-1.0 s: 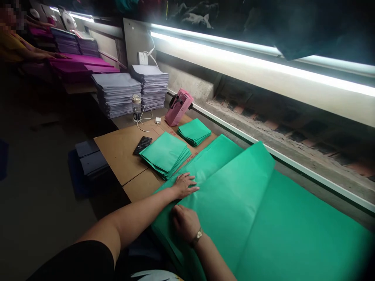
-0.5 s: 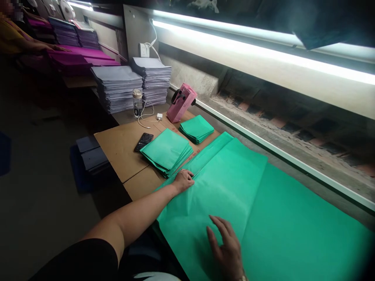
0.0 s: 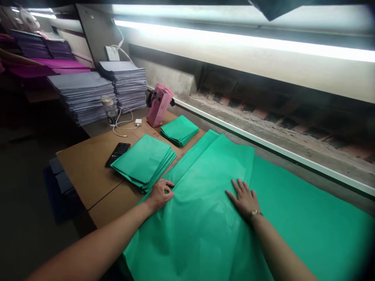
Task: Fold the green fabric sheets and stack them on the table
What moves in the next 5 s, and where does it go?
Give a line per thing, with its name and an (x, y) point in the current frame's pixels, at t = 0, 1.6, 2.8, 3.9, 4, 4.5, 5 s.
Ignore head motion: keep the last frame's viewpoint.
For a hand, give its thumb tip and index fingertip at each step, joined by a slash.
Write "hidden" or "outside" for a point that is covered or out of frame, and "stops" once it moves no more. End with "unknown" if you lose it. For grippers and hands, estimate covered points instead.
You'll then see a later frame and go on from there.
green fabric sheet: (202, 207) (240, 233) (219, 218) (220, 215) (219, 214) (214, 214) (207, 255)
left hand: (171, 194)/(171, 198) (176, 231)/(168, 230) (183, 207)/(185, 187) (181, 258)/(194, 235) (177, 247)/(191, 229) (190, 201)/(200, 195) (170, 244)/(180, 236)
right hand: (227, 194)/(233, 183) (307, 218)/(278, 221) (254, 280)/outside outside/(248, 274) (241, 262)/(251, 248) (253, 187)/(256, 183) outside

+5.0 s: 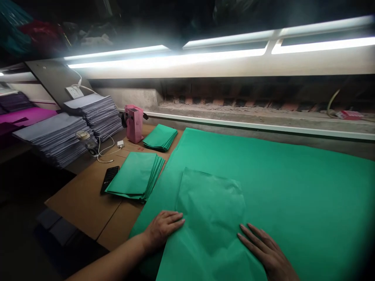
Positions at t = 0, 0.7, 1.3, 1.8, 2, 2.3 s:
green fabric sheet: (208, 226) (212, 201) (211, 203) (212, 203) (212, 203) (205, 202)
left hand: (177, 232)/(184, 222) (183, 197)/(177, 203) (198, 186)/(197, 174) stops
right hand: (246, 257)/(239, 236) (248, 223)/(251, 215) (247, 224)/(251, 216) (177, 207)/(177, 196) (204, 220)/(204, 206) (217, 190)/(222, 181)

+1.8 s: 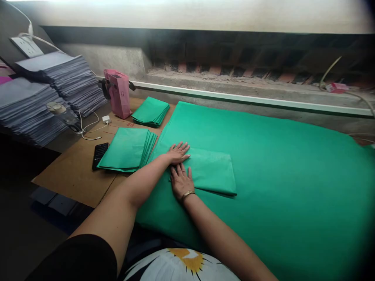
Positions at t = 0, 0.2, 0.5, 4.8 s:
green fabric sheet: (204, 171) (204, 171) (199, 172) (128, 148)
green fabric sheet: (261, 180) (261, 180) (261, 180) (231, 179)
right hand: (172, 176)/(172, 167) (196, 185)/(196, 173) (209, 160)/(214, 152) outside

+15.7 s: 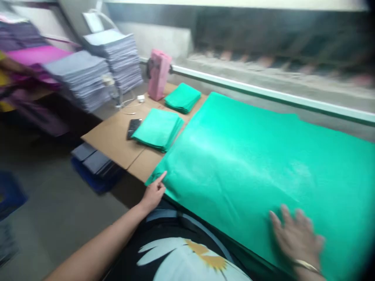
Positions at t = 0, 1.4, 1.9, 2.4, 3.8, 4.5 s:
green fabric sheet: (246, 176) (231, 157) (243, 159) (232, 162) (211, 156) (212, 155)
right hand: (272, 215)/(281, 209) (295, 144)/(305, 145) unknown

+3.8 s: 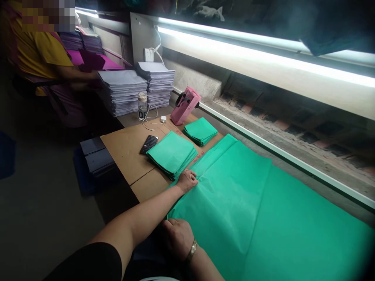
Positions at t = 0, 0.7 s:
right hand: (165, 233)/(164, 231) (240, 190)/(244, 181)

